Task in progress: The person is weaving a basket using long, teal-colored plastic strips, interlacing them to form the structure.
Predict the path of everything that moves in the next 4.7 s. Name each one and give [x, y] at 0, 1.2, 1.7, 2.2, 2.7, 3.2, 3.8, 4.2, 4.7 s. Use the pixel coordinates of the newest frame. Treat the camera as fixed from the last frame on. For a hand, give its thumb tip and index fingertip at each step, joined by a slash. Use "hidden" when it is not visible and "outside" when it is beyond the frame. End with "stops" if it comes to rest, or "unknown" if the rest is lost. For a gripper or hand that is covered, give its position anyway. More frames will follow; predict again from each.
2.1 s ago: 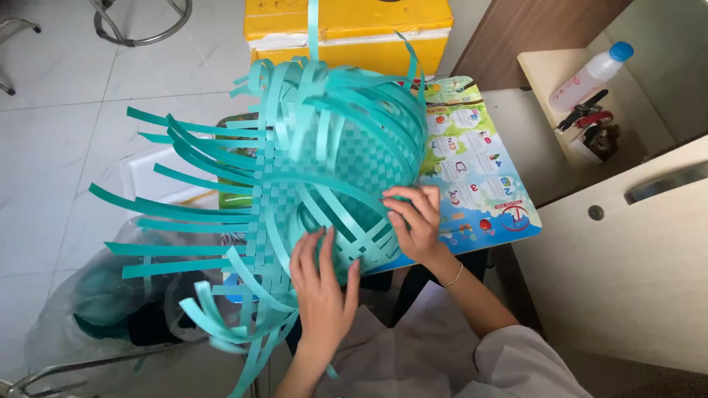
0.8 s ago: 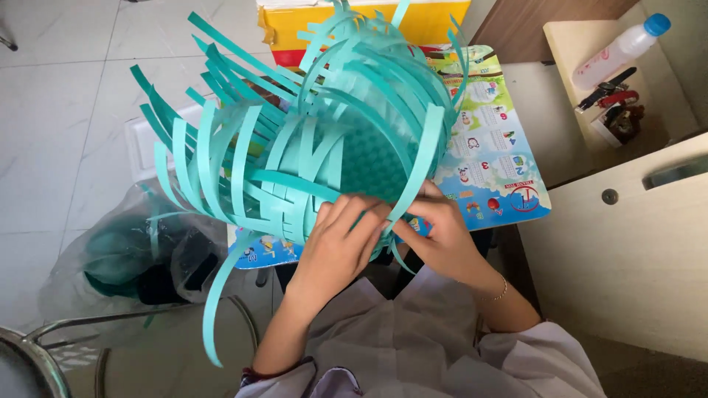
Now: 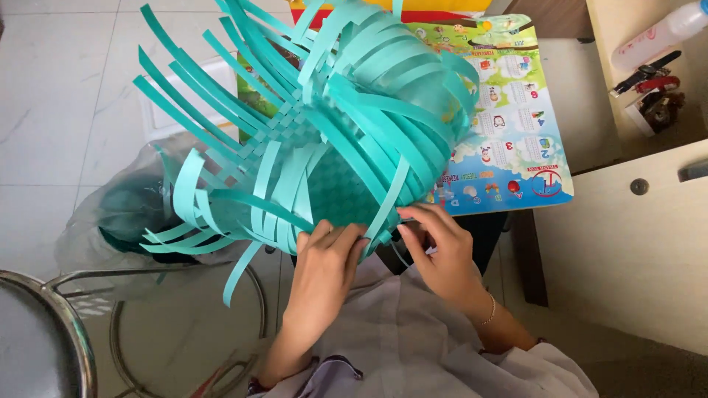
teal woven plastic basket: [337, 144] [320, 144] [323, 144] [322, 147] [323, 146] [329, 143] stops
left hand: [365, 240]/[364, 244] [359, 240]/[364, 241] [370, 242]/[363, 243] [370, 228]/[354, 247] [373, 231]/[363, 241] [370, 230]/[366, 235] [372, 223]/[361, 239] [374, 225]/[366, 238] [366, 217]/[353, 213]
right hand: [401, 226]/[399, 214] [385, 225]/[381, 232] [378, 232]/[379, 228] [375, 232]/[376, 225] [396, 227]/[388, 218] [391, 217]/[394, 198] [414, 223]/[400, 228] [387, 212]/[411, 194] [393, 209]/[397, 203]

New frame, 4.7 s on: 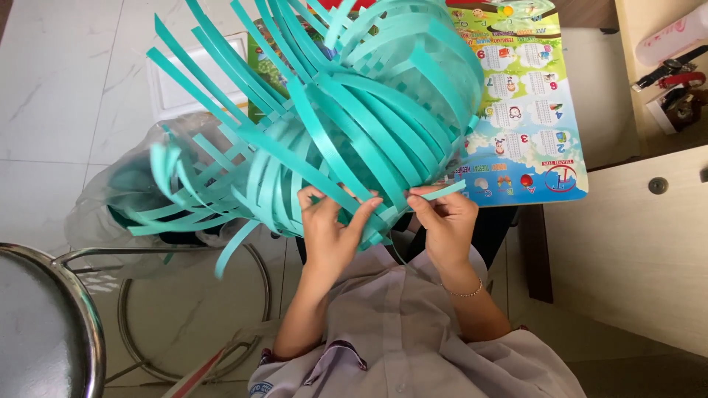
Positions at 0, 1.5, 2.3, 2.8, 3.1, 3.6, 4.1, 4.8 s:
left hand: [381, 203]/[367, 198] [369, 194]/[374, 194] [386, 196]/[378, 198] [385, 192]/[376, 201] stops
right hand: [408, 196]/[412, 190] [407, 176]/[395, 163] [397, 186]/[397, 189] [413, 180]/[421, 146] [417, 182]/[424, 158] [424, 184]/[421, 186] [409, 170]/[415, 144] [407, 174]/[394, 164]

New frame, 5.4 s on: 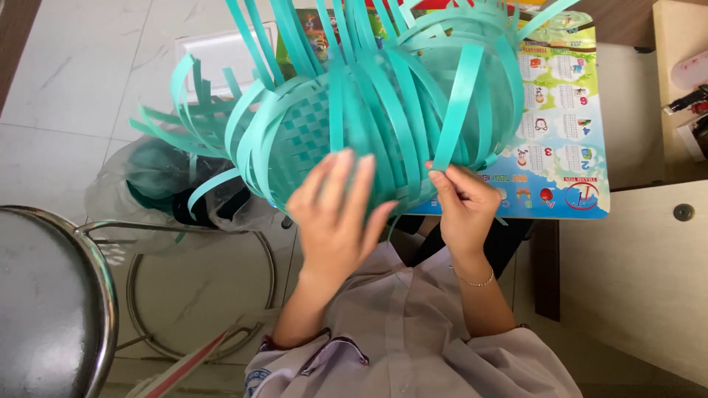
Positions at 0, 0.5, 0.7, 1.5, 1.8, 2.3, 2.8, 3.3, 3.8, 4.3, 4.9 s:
teal woven plastic basket: [371, 113] [382, 113] [384, 114] [390, 121] [388, 121] [391, 119] [404, 112] [411, 110] [404, 110] [400, 110] [390, 117]
left hand: [394, 198]/[371, 159] [279, 187]/[280, 178] [306, 201]/[302, 194] [389, 213]/[384, 208] [388, 214]/[395, 199] [391, 204]/[382, 190] [416, 186]/[404, 174] [410, 203]/[406, 204] [414, 208]/[425, 209] [408, 204]/[405, 207] [386, 216]/[384, 204]
right hand: [435, 169]/[430, 157] [450, 155]/[454, 139] [453, 153]/[456, 138] [458, 155]/[469, 138] [474, 171]/[492, 149] [434, 205]/[437, 204] [420, 202]/[418, 193] [448, 186]/[430, 199] [416, 188]/[419, 207] [455, 174]/[456, 153] [444, 209]/[442, 216]

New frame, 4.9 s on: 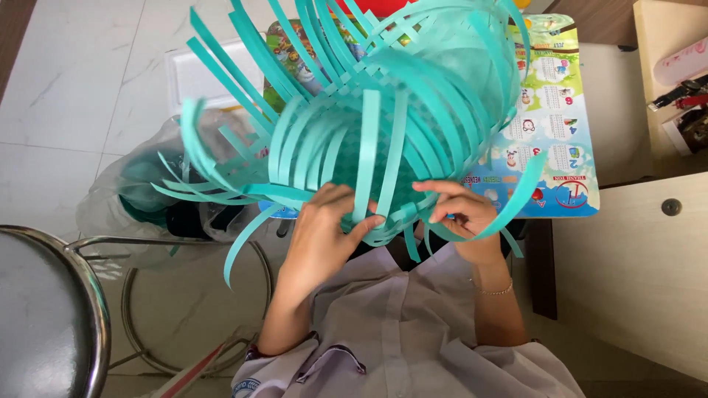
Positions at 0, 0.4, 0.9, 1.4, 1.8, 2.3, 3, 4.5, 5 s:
teal woven plastic basket: [376, 124] [371, 125] [365, 128] [369, 125] [374, 124] [381, 127] [389, 115] [376, 117] [378, 119]
left hand: [376, 221]/[374, 210] [385, 235]/[373, 196] [385, 239]/[371, 194] [387, 239]/[376, 177] [387, 236]/[385, 180] [399, 234]/[387, 218] [360, 270]/[378, 219] [406, 202]/[397, 204] [393, 194]/[393, 189]
right hand: [434, 212]/[432, 219] [403, 217]/[406, 217] [399, 224]/[407, 219] [404, 224]/[407, 209] [403, 219]/[409, 170] [414, 215]/[416, 199] [424, 194]/[427, 195] [418, 217]/[426, 216] [418, 227]/[435, 228]

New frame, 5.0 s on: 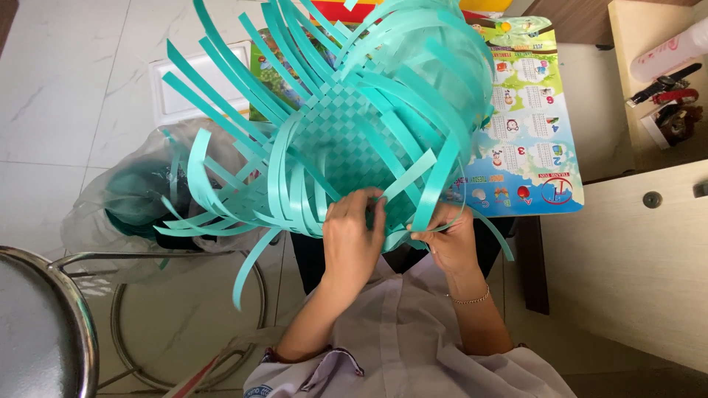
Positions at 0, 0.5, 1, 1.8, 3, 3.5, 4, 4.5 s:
left hand: [380, 202]/[380, 197] [377, 204]/[380, 203] [399, 212]/[399, 214] [403, 214]/[395, 223] [400, 206]/[398, 218] [398, 203]/[400, 212] [398, 199]/[392, 211] [400, 200]/[392, 215]
right hand: [407, 234]/[424, 234] [407, 230]/[419, 235] [400, 218]/[421, 226] [399, 213]/[418, 224] [412, 209]/[413, 207] [416, 210]/[427, 208] [422, 209]/[440, 205] [424, 211]/[426, 208]

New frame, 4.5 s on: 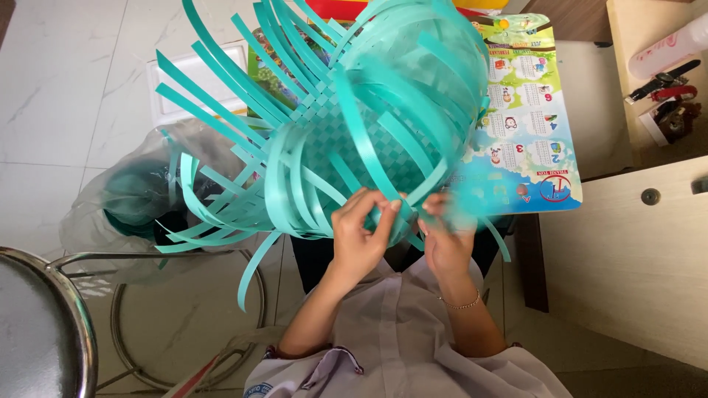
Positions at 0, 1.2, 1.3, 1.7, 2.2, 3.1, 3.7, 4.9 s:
left hand: [398, 199]/[390, 213] [406, 209]/[390, 210] [405, 211]/[392, 216] [398, 210]/[392, 206] [408, 211]/[399, 198] [399, 204]/[392, 190] [413, 205]/[408, 201] [402, 196]/[405, 182]
right hand: [422, 209]/[424, 206] [421, 206]/[424, 204] [433, 203]/[431, 202] [435, 202]/[433, 197] [429, 199]/[448, 179] [437, 189]/[432, 188] [425, 190]/[454, 152] [439, 179]/[456, 159]

